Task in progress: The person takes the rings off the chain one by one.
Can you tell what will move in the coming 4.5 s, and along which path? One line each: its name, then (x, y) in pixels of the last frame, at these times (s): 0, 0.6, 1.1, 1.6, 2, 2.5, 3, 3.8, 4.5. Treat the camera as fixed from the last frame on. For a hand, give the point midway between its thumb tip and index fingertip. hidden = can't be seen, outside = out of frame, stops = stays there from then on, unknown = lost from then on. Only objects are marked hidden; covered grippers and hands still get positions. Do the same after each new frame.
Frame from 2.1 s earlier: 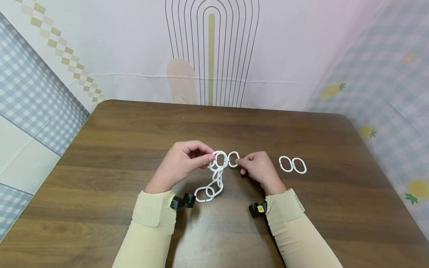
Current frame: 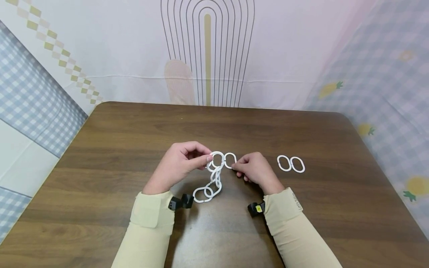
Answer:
left hand: (214, 158) (214, 158) (217, 160) (222, 165) (222, 164) (219, 162) (218, 164) (216, 165) (217, 167)
right hand: (235, 169) (227, 163) (226, 163) (224, 164) (223, 165) (229, 159) (236, 152) (233, 154) (231, 152)

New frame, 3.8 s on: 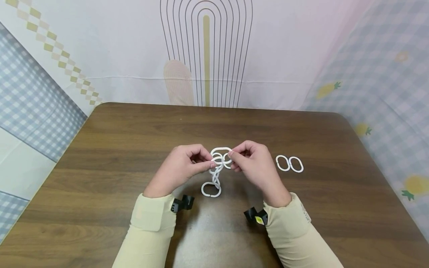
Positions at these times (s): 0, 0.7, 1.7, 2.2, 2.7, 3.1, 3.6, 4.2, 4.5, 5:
white plastic ring: (222, 155) (221, 153) (230, 150) (238, 152) (238, 155) (241, 158) (241, 161) stops
right hand: (232, 154) (230, 152) (240, 150) (247, 155) (245, 161) (246, 163) (245, 167) (249, 169) (250, 165) (248, 164)

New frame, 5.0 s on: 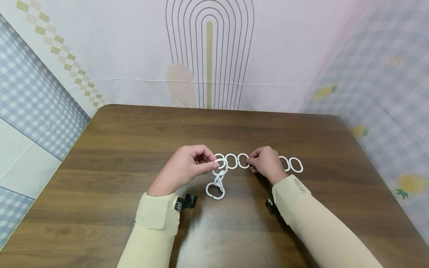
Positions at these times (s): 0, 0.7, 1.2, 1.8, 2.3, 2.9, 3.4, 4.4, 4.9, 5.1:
right hand: (249, 161) (248, 162) (242, 162) (230, 174) (227, 168) (225, 169) (230, 166) (234, 159) (234, 168) (234, 170)

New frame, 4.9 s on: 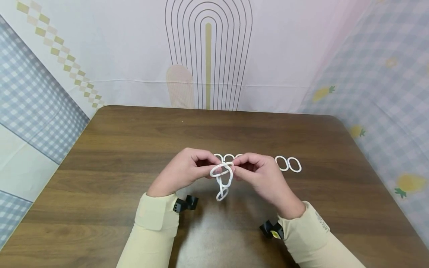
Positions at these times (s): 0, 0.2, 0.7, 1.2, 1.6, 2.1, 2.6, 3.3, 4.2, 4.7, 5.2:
white plastic ring chain: (223, 182) (222, 181) (222, 180) (222, 179) (223, 177) (224, 174) (221, 174) (215, 169) (218, 170) stops
white plastic ring: (222, 169) (223, 170) (231, 169) (236, 170) (236, 169) (237, 166) (235, 167) (240, 166) (252, 152) (252, 152) (253, 156)
left hand: (223, 170) (223, 170) (222, 169) (221, 169) (222, 167) (222, 165) (221, 164) (215, 161) stops
right hand: (232, 168) (233, 169) (236, 169) (238, 169) (239, 168) (240, 166) (241, 166) (248, 167) (255, 161) stops

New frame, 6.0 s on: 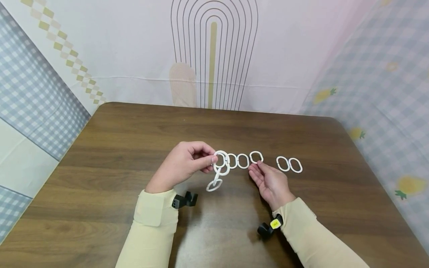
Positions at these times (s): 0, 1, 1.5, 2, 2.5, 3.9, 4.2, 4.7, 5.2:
right hand: (258, 161) (261, 167) (259, 164) (259, 163) (257, 164) (233, 175) (228, 177) (223, 179) (222, 179)

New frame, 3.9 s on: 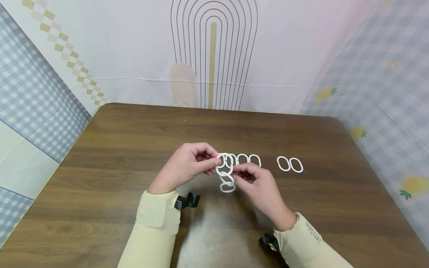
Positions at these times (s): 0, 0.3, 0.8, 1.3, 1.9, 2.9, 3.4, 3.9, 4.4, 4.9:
white plastic ring chain: (225, 173) (221, 173) (222, 174) (223, 174) (226, 178) (238, 175) (238, 175) (240, 176) (241, 175) (247, 172)
white plastic ring: hidden hidden hidden hidden hidden (226, 168) (227, 171) (227, 171) (228, 172) (217, 164)
left hand: (221, 163) (222, 163) (223, 164) (224, 165) (223, 166) (224, 169) (225, 172) (226, 173) (226, 172) (215, 163)
right hand: (233, 174) (229, 176) (224, 178) (223, 178) (230, 177) (240, 171) (240, 170) (242, 170) (243, 171) (250, 168)

